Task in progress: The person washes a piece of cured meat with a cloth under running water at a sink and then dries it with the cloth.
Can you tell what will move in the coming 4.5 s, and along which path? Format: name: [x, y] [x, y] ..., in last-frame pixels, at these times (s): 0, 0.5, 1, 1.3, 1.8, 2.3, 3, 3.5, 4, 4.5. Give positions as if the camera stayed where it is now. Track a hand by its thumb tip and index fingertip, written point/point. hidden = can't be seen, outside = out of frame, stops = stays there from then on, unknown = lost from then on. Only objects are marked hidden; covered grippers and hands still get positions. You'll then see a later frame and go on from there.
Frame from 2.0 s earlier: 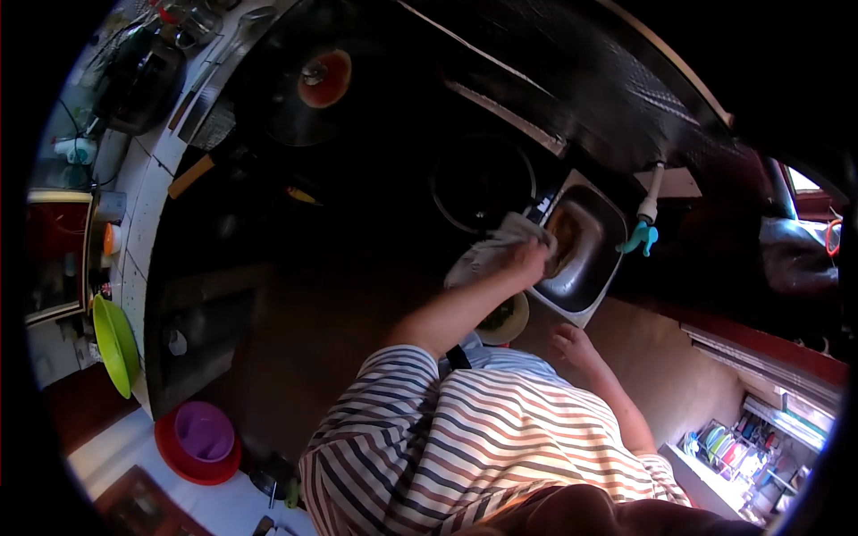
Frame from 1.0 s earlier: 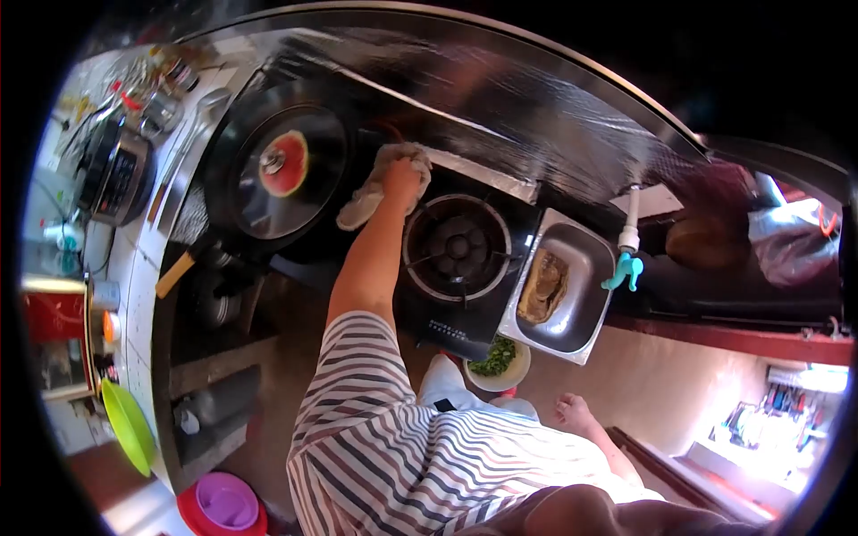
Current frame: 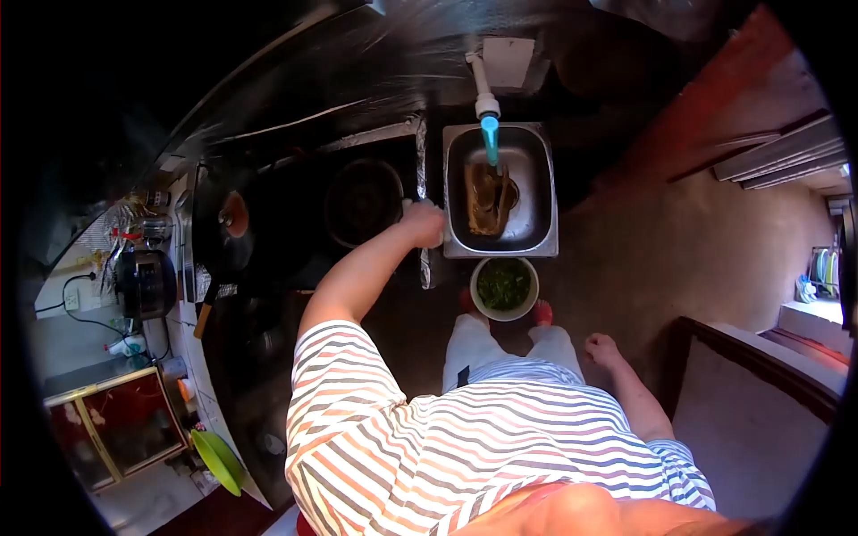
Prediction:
light grey cloth: [408, 209] [500, 322] [595, 318] [597, 345] [596, 303] [508, 191] [544, 235] [575, 260] [593, 237] [563, 200]
slab of cured meat: [489, 200] [489, 200] [489, 200] [489, 200] [489, 188] [482, 242] [524, 225] [536, 238] [541, 243] [527, 253]
left hand: [435, 237]/[439, 234] [500, 317]/[499, 313] [490, 221]/[489, 233] [479, 208]/[479, 215] [480, 192]/[471, 183] [483, 229]/[478, 215] [521, 252]/[509, 228] [516, 266]/[517, 259] [496, 257]/[490, 238] [520, 272]/[515, 247]
right hand: [586, 345]/[586, 348] [575, 314]/[570, 312] [606, 300]/[594, 299] [609, 331]/[599, 329] [610, 294]/[597, 286] [519, 231]/[512, 216] [545, 199]/[529, 202] [578, 220]/[557, 223] [601, 218]/[571, 207] [555, 226]/[551, 215]

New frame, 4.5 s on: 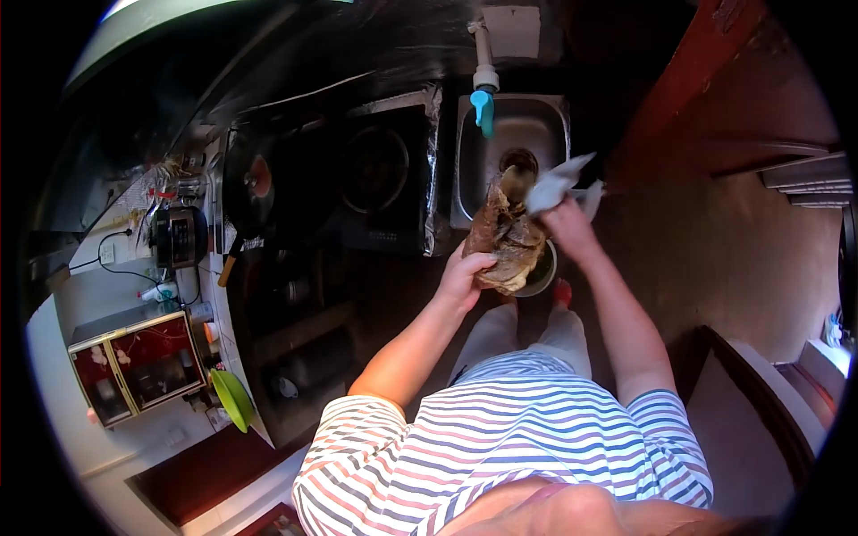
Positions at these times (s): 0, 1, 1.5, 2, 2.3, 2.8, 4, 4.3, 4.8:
light grey cloth: [560, 185] [584, 222] [556, 249] [591, 235] [538, 254] [542, 194] [538, 254] [542, 239] [564, 273]
slab of cured meat: [507, 239] [529, 244] [517, 273] [525, 273] [514, 281] [505, 259] [514, 225] [501, 231] [507, 219]
left hand: [491, 258]/[495, 231] [489, 273]/[493, 247] [477, 280]/[489, 259] [479, 283]/[491, 263] [477, 280]/[491, 262] [483, 263]/[488, 239] [502, 249]/[513, 242] [494, 249]/[502, 244] [481, 240]/[492, 233]
right hand: [546, 212]/[546, 199] [592, 184]/[578, 187] [556, 253]/[547, 230] [585, 239]/[569, 229] [549, 267]/[538, 240] [535, 228]/[533, 222] [559, 239]/[563, 235] [571, 217]/[566, 216] [575, 251]/[567, 238]

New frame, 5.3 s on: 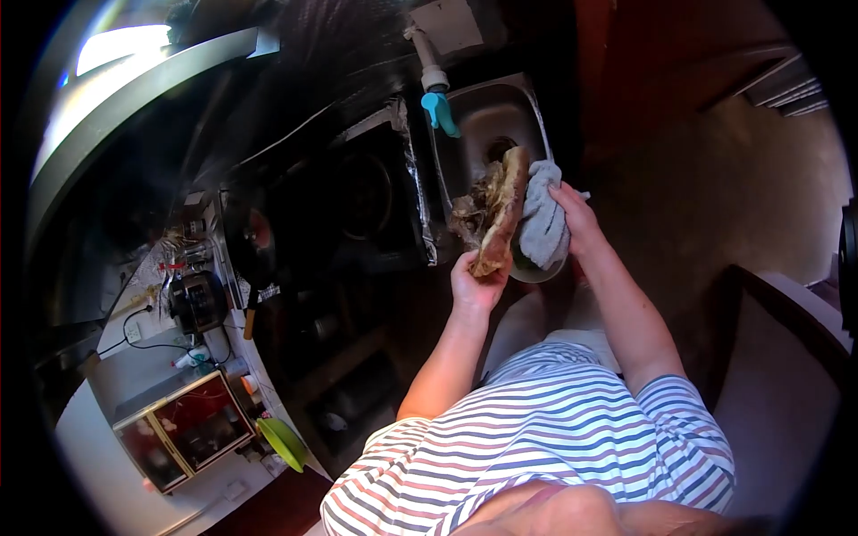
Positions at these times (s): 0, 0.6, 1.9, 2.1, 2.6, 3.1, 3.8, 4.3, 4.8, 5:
light grey cloth: [542, 214] [567, 242] [529, 219] [488, 235] [545, 232] [528, 283] [487, 376] [462, 424] [450, 533] outside
slab of cured meat: [493, 210] [492, 208] [498, 214] [503, 200] [494, 214] [467, 277] [448, 352] [433, 413] [423, 531] outside
left hand: [474, 250]/[489, 237] [474, 251]/[489, 237] [497, 232]/[493, 225] [490, 213]/[496, 205] [492, 237]/[489, 225] [453, 323]/[438, 302] [458, 422]/[428, 407] [479, 484]/[465, 487] outside outside
right hand: [548, 187]/[537, 180] [574, 215]/[559, 203] [531, 269]/[525, 242] [519, 261]/[511, 233] [560, 215]/[560, 204] [546, 249]/[523, 258] [484, 307]/[469, 299] [438, 412]/[434, 404] [411, 531]/[420, 529] outside

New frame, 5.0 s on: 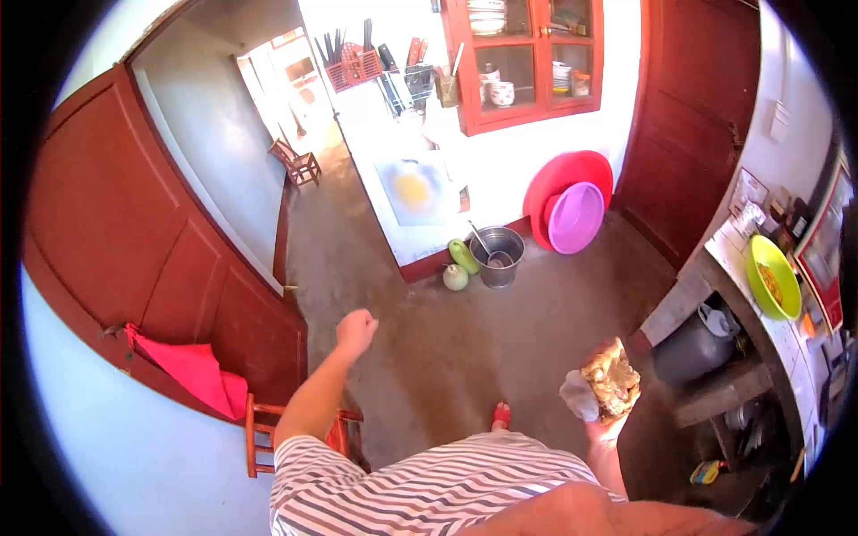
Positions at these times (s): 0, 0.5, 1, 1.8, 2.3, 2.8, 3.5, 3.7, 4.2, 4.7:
light grey cloth: [578, 395] [541, 265] [500, 228] [476, 219] hidden hidden [539, 228] [574, 245] [634, 265] [641, 273]
slab of cured meat: [611, 379] [562, 250] [522, 219] [497, 211] [480, 191] [486, 202] [532, 234] [571, 254] [647, 275] [656, 284]
white cutting board with yellow stain: [413, 189] [413, 189] [416, 185] [406, 194] [412, 197] [507, 184] [731, 223] [737, 250] [731, 259] [726, 227]
lime green bowl of chopped vegetables: [774, 277] [774, 277] [774, 277] [774, 277] [774, 277] [774, 277] [774, 277] [774, 277] [774, 277] [690, 165]
left hand: [380, 323]/[370, 324] [388, 217]/[382, 208] [396, 160]/[399, 153] [392, 167]/[389, 167] [413, 184]/[414, 182] [494, 160]/[497, 160] [709, 182]/[716, 187] [723, 212]/[729, 218] [712, 221]/[712, 227] [706, 181]/[711, 179]
right hand: [641, 381]/[617, 358] [589, 243]/[568, 236] [534, 213]/[526, 213] [508, 206]/[504, 208] [499, 208]/[498, 198] [475, 215]/[493, 210] [509, 227]/[533, 242] [546, 240]/[568, 260] [635, 267]/[647, 285] unknown

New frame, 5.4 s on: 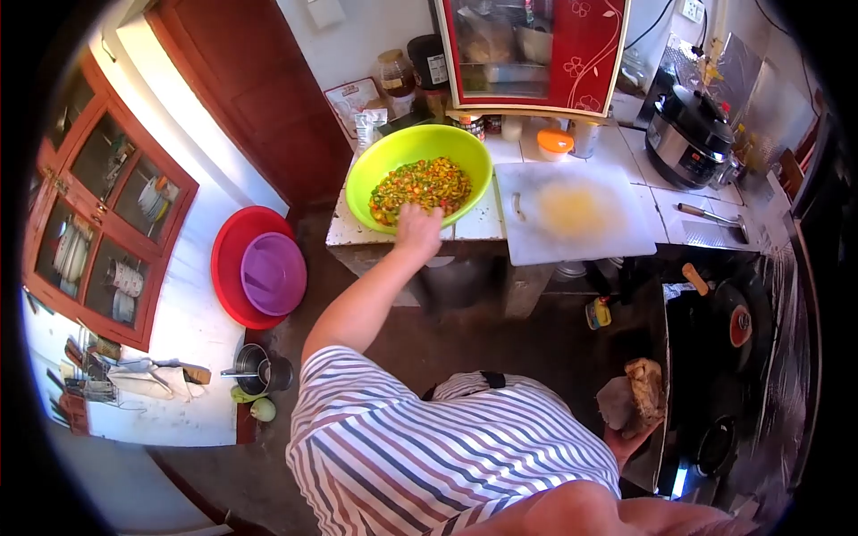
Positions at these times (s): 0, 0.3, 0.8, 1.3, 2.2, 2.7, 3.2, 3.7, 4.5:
light grey cloth: [611, 403] [615, 398] [612, 404] [602, 389] [645, 376] [669, 393] [617, 435] outside outside
slab of cured meat: [641, 395] [644, 388] [641, 395] [626, 360] [631, 316] [634, 328] [677, 399] [550, 535] outside
white cutting board with yellow stain: [571, 210] [571, 210] [573, 212] [544, 211] stops
left hand: [432, 229]/[434, 218] [427, 235]/[425, 223] [512, 240]/[514, 245] [482, 249]/[493, 261] [594, 323]/[612, 306] [608, 333]/[622, 319] [623, 412]/[648, 391] [522, 535]/[547, 519] outside

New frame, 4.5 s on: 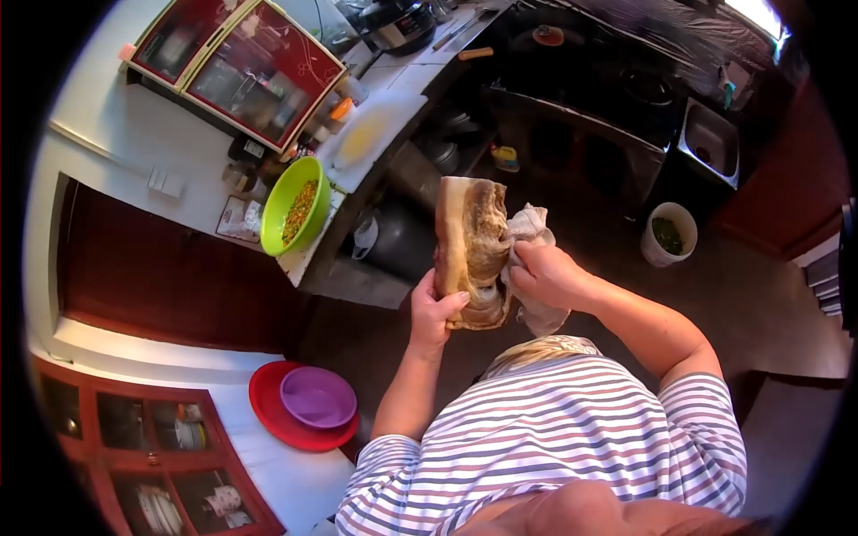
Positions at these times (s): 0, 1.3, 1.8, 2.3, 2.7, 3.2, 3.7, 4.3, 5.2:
light grey cloth: [535, 261] [513, 196] [523, 226] [504, 289] [496, 279] [453, 263] [482, 288] [470, 249] [456, 256]
slab of cured meat: [473, 252] [430, 268] [455, 261] [451, 255] [439, 260] [427, 246] [432, 263] [466, 285] [436, 258]
left hand: [461, 295]/[457, 265] [399, 306]/[409, 273] [411, 316]/[406, 293] [390, 276]/[378, 252] [398, 257]/[411, 241] [412, 255]/[418, 244] [416, 270]/[415, 253] [449, 276]/[445, 246] [406, 262]/[428, 245]
right hand: [513, 270]/[520, 265] [483, 206]/[473, 196] [508, 213]/[496, 202] [491, 265]/[483, 250] [489, 271]/[486, 248] [466, 271]/[463, 246] [497, 278]/[498, 275] [449, 239]/[432, 218] [436, 298]/[441, 290]

